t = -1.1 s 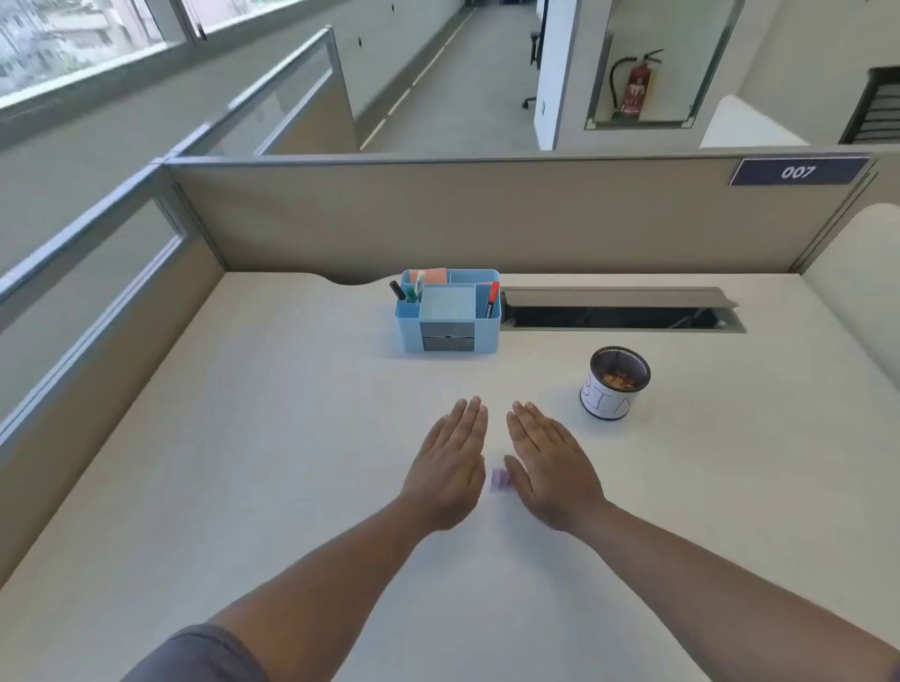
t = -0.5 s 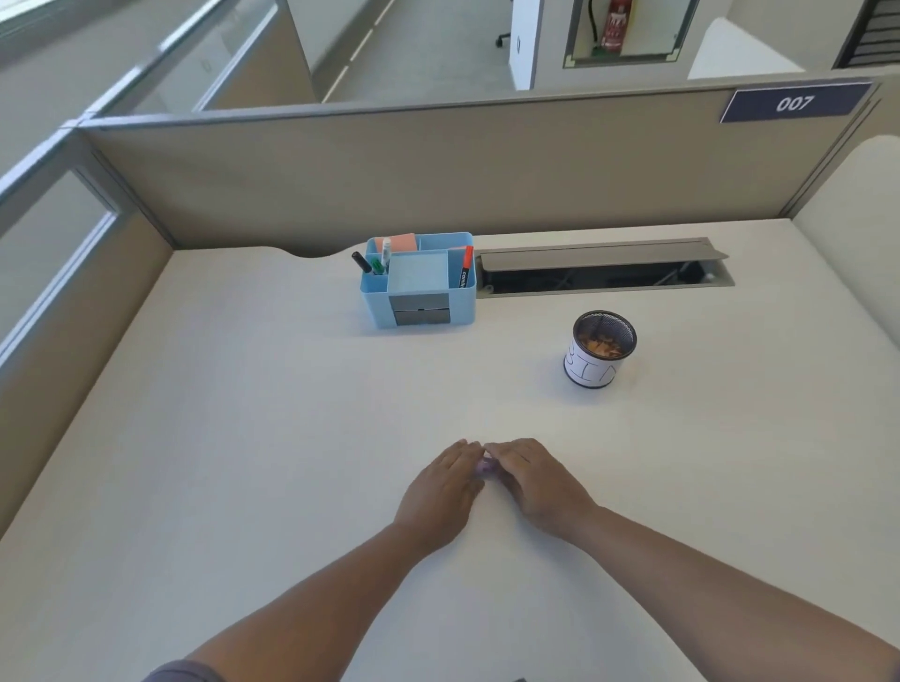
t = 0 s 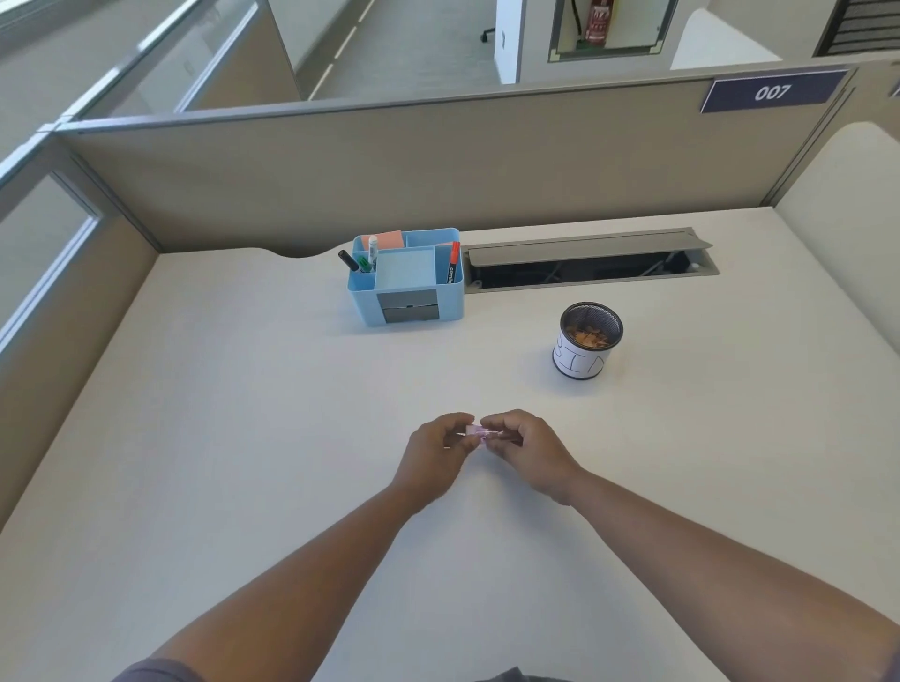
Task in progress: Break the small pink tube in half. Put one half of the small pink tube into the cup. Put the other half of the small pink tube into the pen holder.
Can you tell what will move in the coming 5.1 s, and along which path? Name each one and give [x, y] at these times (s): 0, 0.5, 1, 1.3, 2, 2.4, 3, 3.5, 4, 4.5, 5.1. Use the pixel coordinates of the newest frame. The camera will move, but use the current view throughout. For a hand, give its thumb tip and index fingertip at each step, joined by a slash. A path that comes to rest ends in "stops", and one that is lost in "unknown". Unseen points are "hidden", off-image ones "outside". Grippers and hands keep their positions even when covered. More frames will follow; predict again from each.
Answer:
small translucent pink tube: [481, 432] [483, 424] [484, 419] [485, 415] [500, 402] [581, 340] [609, 332] [604, 317] [609, 322] [524, 357] [491, 368]
small pink tube cap: [470, 430] [470, 421] [471, 416] [473, 411] [477, 394] [486, 398] [489, 400] [490, 401] [488, 391] [482, 357] [468, 365]
left hand: [473, 439]/[474, 424] [471, 431]/[476, 415] [473, 424]/[479, 412] [473, 422]/[480, 407] [482, 406]/[479, 393] [487, 401]/[485, 395] [492, 402]/[488, 397] [492, 402]/[489, 397] [490, 392]/[485, 388] [479, 363]/[478, 348] [469, 374]/[470, 356]
right hand: [490, 444]/[483, 428] [485, 427]/[480, 422] [485, 422]/[482, 419] [487, 420]/[484, 417] [500, 413]/[495, 407] [593, 350]/[589, 340] [609, 339]/[613, 323] [611, 327]/[625, 296] [620, 333]/[636, 323] [540, 362]/[546, 352] [506, 371]/[510, 358]

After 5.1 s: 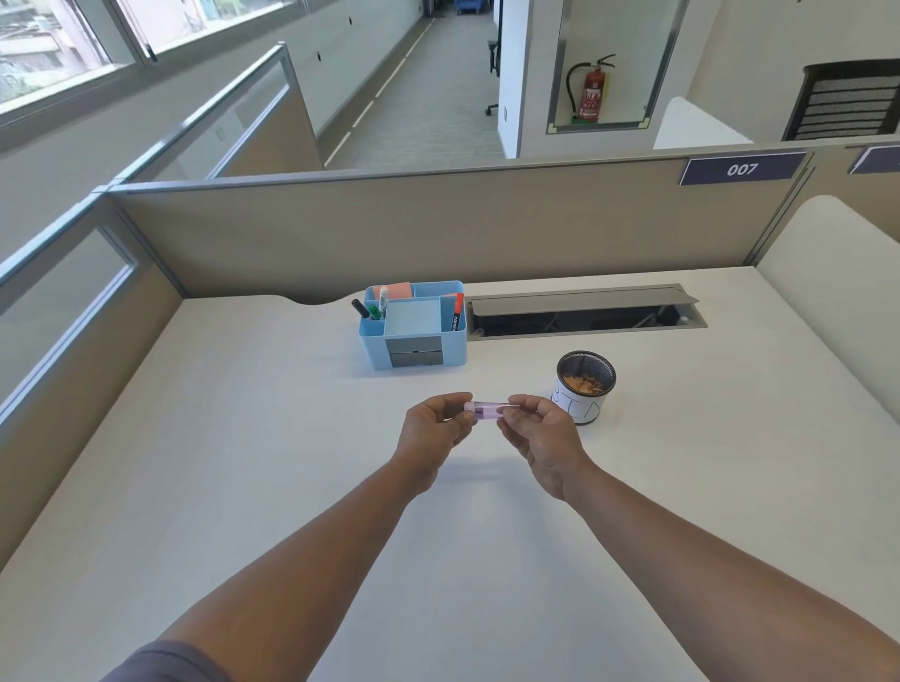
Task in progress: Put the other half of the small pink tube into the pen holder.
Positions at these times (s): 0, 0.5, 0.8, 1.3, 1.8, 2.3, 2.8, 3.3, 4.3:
small translucent pink tube: [491, 411] [491, 415] [486, 415] [485, 420] [487, 424] [486, 417] [435, 337] [411, 323] [412, 324]
small pink tube cap: [470, 408] [468, 412] [466, 415] [467, 414] [468, 412] [469, 410] [418, 335] [394, 324] [393, 324]
left hand: [471, 416]/[471, 399] [466, 415]/[467, 406] [464, 414]/[466, 410] [467, 418]/[469, 418] [469, 421]/[469, 422] [448, 455]/[449, 444] [432, 429]/[442, 408] [432, 408]/[439, 396] [434, 408]/[439, 395]
right hand: [505, 414]/[509, 402] [500, 429]/[504, 407] [504, 423]/[502, 407] [501, 429]/[501, 413] [500, 433]/[503, 419] [496, 425]/[501, 419] [446, 348]/[448, 341] [424, 326]/[422, 319] [431, 326]/[426, 306]

